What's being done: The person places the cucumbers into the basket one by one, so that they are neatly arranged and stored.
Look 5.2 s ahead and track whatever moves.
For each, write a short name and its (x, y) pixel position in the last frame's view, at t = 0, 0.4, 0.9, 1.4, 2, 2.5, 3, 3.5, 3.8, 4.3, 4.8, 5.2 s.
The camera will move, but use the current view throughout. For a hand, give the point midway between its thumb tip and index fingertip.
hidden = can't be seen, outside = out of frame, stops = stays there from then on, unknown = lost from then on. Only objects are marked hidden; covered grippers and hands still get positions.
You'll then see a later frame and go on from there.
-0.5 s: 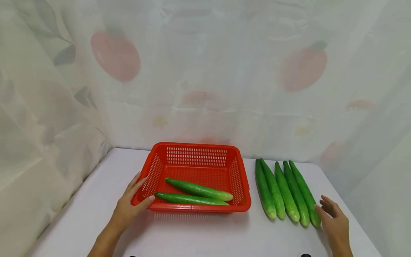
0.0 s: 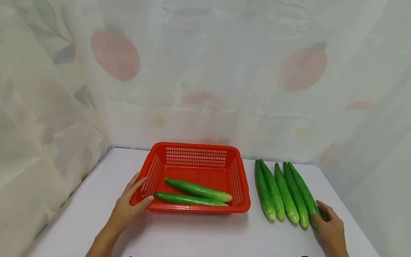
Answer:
green cucumber: (306, 194) (307, 194) (316, 196) (320, 190) (315, 179) (304, 175) (286, 166) (265, 160) (255, 157) (242, 155) (228, 156) (219, 158)
right hand: (313, 208) (316, 208) (331, 210) (336, 206) (331, 194) (325, 190) (308, 181) (288, 171) (277, 165) (263, 162) (249, 161) (239, 163)

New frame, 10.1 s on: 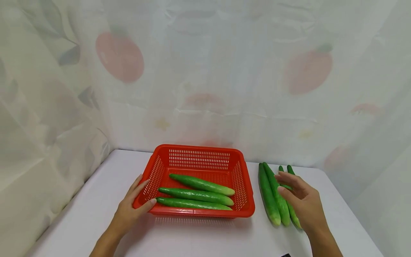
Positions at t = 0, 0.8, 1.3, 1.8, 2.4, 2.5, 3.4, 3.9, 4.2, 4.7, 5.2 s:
green cucumber: (292, 172) (292, 172) (292, 172) (292, 172) (301, 198) (300, 198) (304, 198) (313, 197) (313, 190) (308, 180) (298, 171)
right hand: (276, 181) (303, 189) (311, 194) (310, 201) (305, 208) (305, 209) (315, 210) (328, 211) (330, 206) (326, 194) (320, 184)

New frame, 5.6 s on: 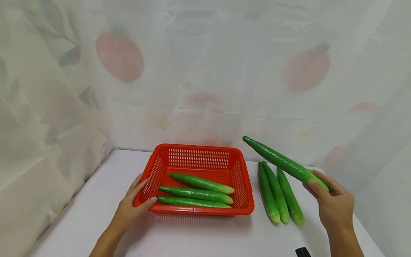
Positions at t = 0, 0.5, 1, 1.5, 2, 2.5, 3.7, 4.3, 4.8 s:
green cucumber: (286, 164) (267, 158) (247, 158) (230, 159) (212, 168) (206, 174) (198, 184) stops
right hand: (308, 177) (289, 170) (270, 166) (250, 165) (231, 170) (223, 173) (218, 176) (221, 173) (236, 168)

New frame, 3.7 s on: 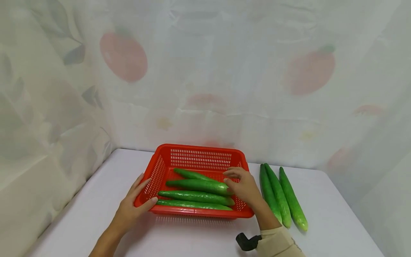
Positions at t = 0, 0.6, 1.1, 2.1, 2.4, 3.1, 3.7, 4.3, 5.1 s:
right hand: (220, 178) (223, 175) (238, 170) (290, 177) (299, 181) (306, 190) (304, 198) (300, 204) (298, 211)

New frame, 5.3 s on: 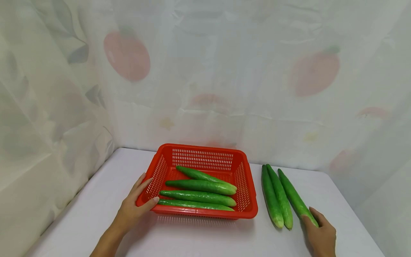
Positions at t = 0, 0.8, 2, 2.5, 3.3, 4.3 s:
green cucumber: (296, 200) (306, 196) (285, 164) (262, 155) (233, 159) (218, 164)
right hand: (306, 212) (318, 210) (304, 175) (281, 164) (249, 162) (230, 161)

